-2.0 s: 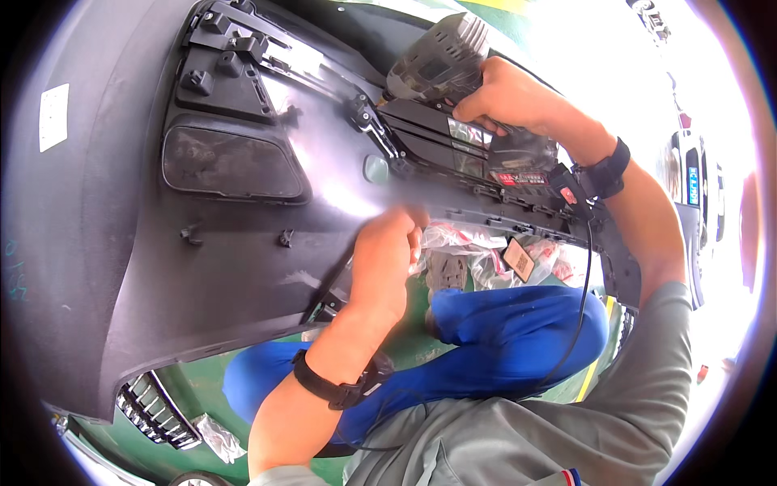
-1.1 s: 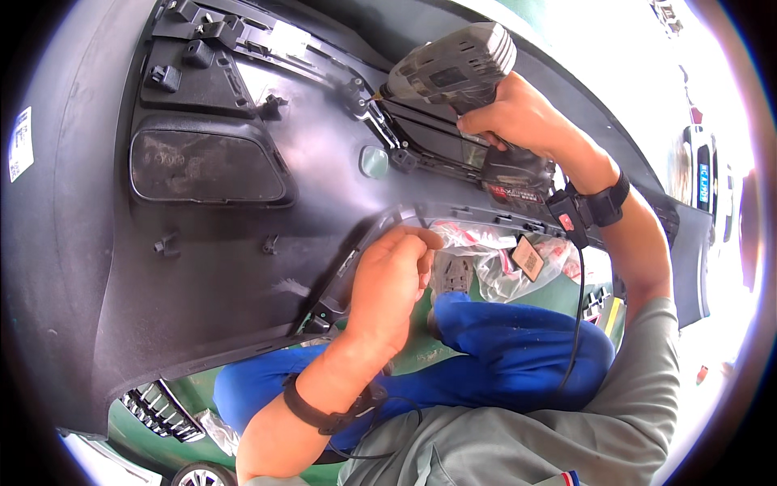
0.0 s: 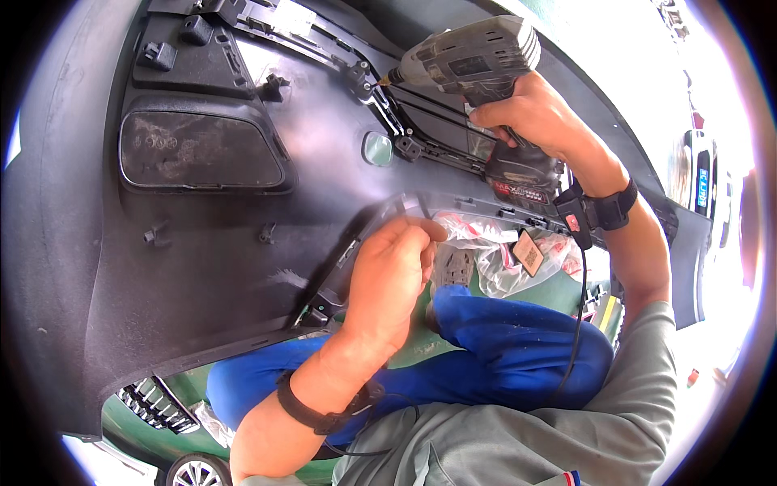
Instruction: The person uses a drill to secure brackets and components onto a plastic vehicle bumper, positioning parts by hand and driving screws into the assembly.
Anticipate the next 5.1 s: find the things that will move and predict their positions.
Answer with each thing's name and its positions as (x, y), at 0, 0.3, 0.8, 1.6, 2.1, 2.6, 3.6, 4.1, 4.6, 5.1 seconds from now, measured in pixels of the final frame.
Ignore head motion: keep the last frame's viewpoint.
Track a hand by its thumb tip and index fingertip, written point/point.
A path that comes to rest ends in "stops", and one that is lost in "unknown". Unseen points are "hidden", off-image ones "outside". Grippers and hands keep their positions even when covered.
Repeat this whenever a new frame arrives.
gray cordless drill: (488, 75) (490, 75) (488, 73) (473, 63) (469, 56) (494, 83) (471, 83) (487, 85) (476, 88) (490, 67)
black plastic vehicle bumper: (350, 157) (350, 157) (350, 157) (350, 157) (350, 157) (350, 157) (329, 153) (341, 159) (341, 146) (343, 137)
left hand: (423, 237)/(444, 237) (424, 236)/(444, 238) (427, 239)/(448, 241) (472, 254)/(496, 257) (463, 250)/(484, 252) (272, 174)/(293, 135) (159, 323)/(153, 314) (161, 317)/(150, 300) (226, 277)/(208, 260) (209, 316)/(204, 301)
right hand: (480, 115)/(491, 121) (480, 114)/(490, 120) (487, 117)/(485, 106) (486, 104)/(481, 95) (483, 95)/(489, 95) (484, 115)/(478, 102) (474, 114)/(464, 95) (487, 117)/(483, 104) (477, 119)/(470, 102) (482, 100)/(472, 82)

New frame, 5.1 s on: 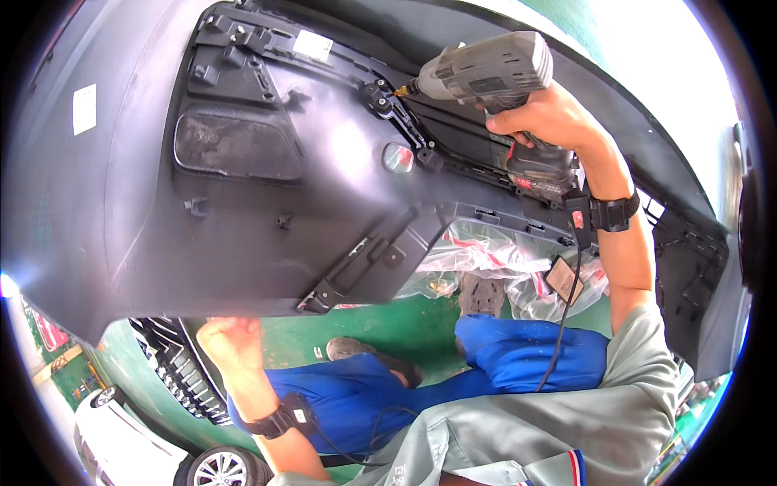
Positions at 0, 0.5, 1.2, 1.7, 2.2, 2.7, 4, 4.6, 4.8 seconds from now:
gray cordless drill: (503, 87) (491, 82) (503, 84) (490, 85) (495, 86) (441, 62) (410, 72) (408, 74) (437, 49)
black plastic vehicle bumper: (371, 166) (373, 169) (387, 181) (384, 180) (385, 180) (383, 181) (379, 194) (375, 194) (380, 189)
left hand: (227, 322)/(225, 309) (252, 318)/(243, 314) (258, 331)/(251, 313) (269, 345)/(258, 325) (263, 340)/(255, 324) (262, 346)/(254, 330) (265, 362)/(259, 354) (254, 341)/(257, 346) (257, 341)/(261, 343)
right hand: (496, 125)/(487, 106) (483, 121)/(480, 94) (496, 126)/(496, 108) (487, 126)/(481, 102) (492, 125)/(492, 109) (458, 82)/(439, 63) (433, 103)/(444, 103) (440, 102)/(461, 104) (469, 90)/(474, 92)

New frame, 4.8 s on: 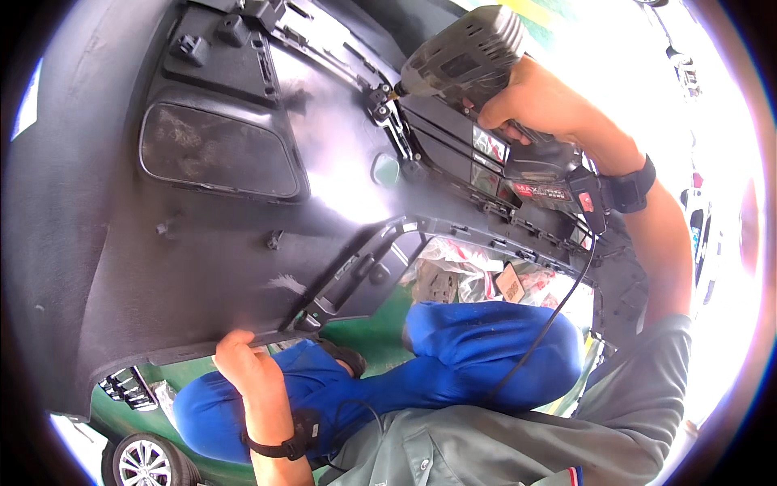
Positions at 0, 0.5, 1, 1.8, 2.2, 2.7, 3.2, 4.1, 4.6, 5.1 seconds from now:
gray cordless drill: (476, 73) (497, 82) (482, 85) (477, 9) outside outside outside hidden outside hidden
black plastic vehicle bumper: (358, 176) (355, 179) (352, 182) (355, 186) (350, 191) (342, 190) (346, 189) (334, 186) (329, 185) (341, 180)
left hand: (241, 333)/(246, 335) (246, 337)/(245, 338) (244, 339)/(242, 343) (249, 339)/(242, 343) (257, 338)/(248, 348) (261, 336)/(249, 340) (268, 336)/(251, 325) (262, 336)/(248, 323) (257, 330)/(245, 322) (260, 323)/(246, 310)
right hand: (496, 118)/(497, 119) (494, 128)/(490, 118) (482, 131)/(478, 118) (467, 78)/(447, 52) outside outside outside outside outside outside

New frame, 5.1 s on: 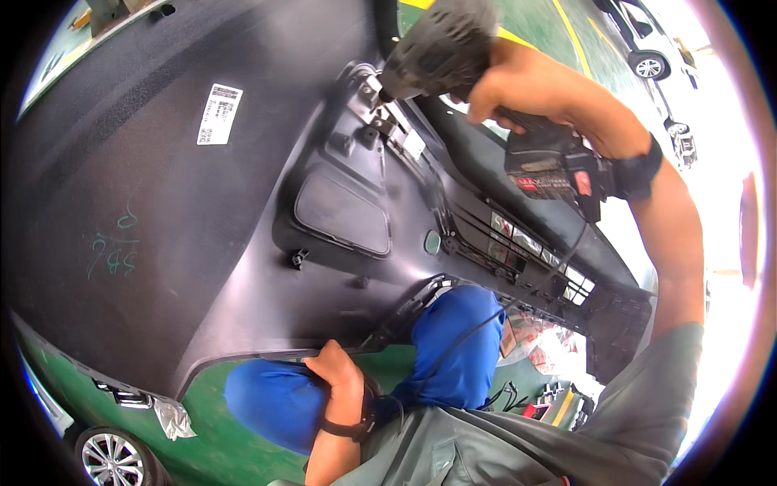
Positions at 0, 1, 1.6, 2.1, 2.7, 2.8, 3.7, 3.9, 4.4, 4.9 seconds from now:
gray cordless drill: (459, 63) (477, 55) (465, 51) (467, 51) (467, 56) (467, 56) (463, 61) (470, 63) (446, 36) (477, 52)
right hand: (479, 108)/(480, 106) (489, 100)/(492, 98) (479, 95)/(486, 94) (484, 101)/(469, 83) (479, 103)/(463, 77) (481, 101)/(470, 77) (451, 64)/(456, 67) (462, 60)/(464, 77) (455, 66)/(463, 69) (482, 87)/(477, 78)

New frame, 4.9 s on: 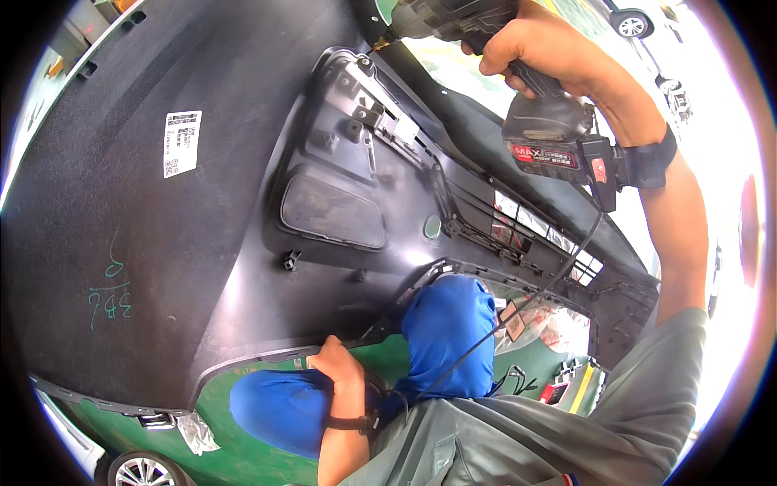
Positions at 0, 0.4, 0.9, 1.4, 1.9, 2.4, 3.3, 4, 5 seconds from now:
gray cordless drill: (480, 24) (481, 23) (474, 26) (452, 22) (491, 29) (485, 26) (483, 31) (478, 39) (481, 43)
left hand: (337, 337)/(330, 331) (334, 335)/(321, 328) (337, 341)/(325, 331) (338, 341)/(325, 331) (341, 341)/(331, 331) (342, 344)/(329, 331) (342, 348)/(332, 338) (343, 351)/(335, 342) (346, 356)/(338, 347)
right hand: (488, 64)/(481, 53) (493, 66)/(492, 62) (488, 69)/(498, 70) (483, 52)/(502, 59) (468, 25)/(483, 35) (455, 18)/(465, 23) (458, 29)/(469, 32) (450, 29)/(466, 32) (441, 48)/(445, 46)

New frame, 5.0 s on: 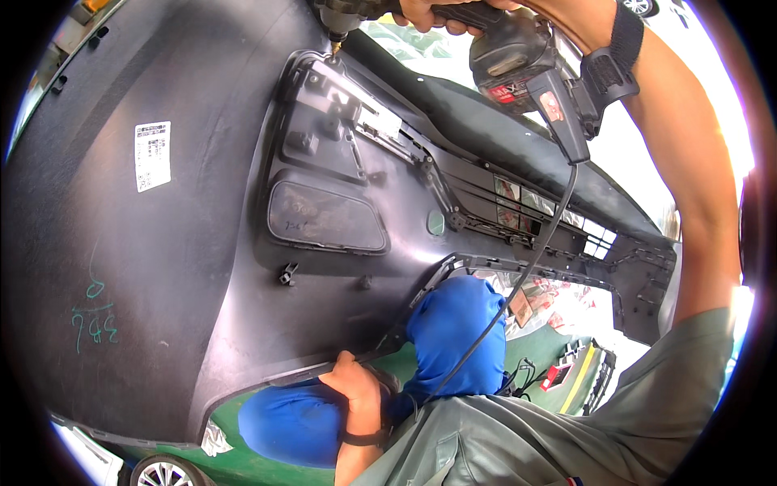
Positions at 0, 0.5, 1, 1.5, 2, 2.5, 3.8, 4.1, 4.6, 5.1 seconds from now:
gray cordless drill: (461, 15) (477, 16) (487, 18) (486, 21) (482, 25) (456, 54) (519, 247) stops
black plastic vehicle bumper: (415, 230) (417, 229) (418, 229) (417, 230) (417, 232) (411, 228) (421, 223) (432, 219) stops
left hand: (353, 357)/(344, 348) (354, 356)/(347, 352) (352, 354)/(348, 351) (354, 357)/(347, 350) (352, 354)/(346, 349) (335, 343)/(327, 338) (330, 350)/(323, 342) (358, 364)/(356, 358) (376, 221)/(369, 209) (359, 87)/(359, 92)
right hand: (415, 26)/(418, 22) (423, 17)/(426, 15) (417, 18)/(421, 16) (415, 0)/(426, 1) (423, 8)/(432, 13) (421, 58)/(422, 60) (517, 265)/(506, 254) stops

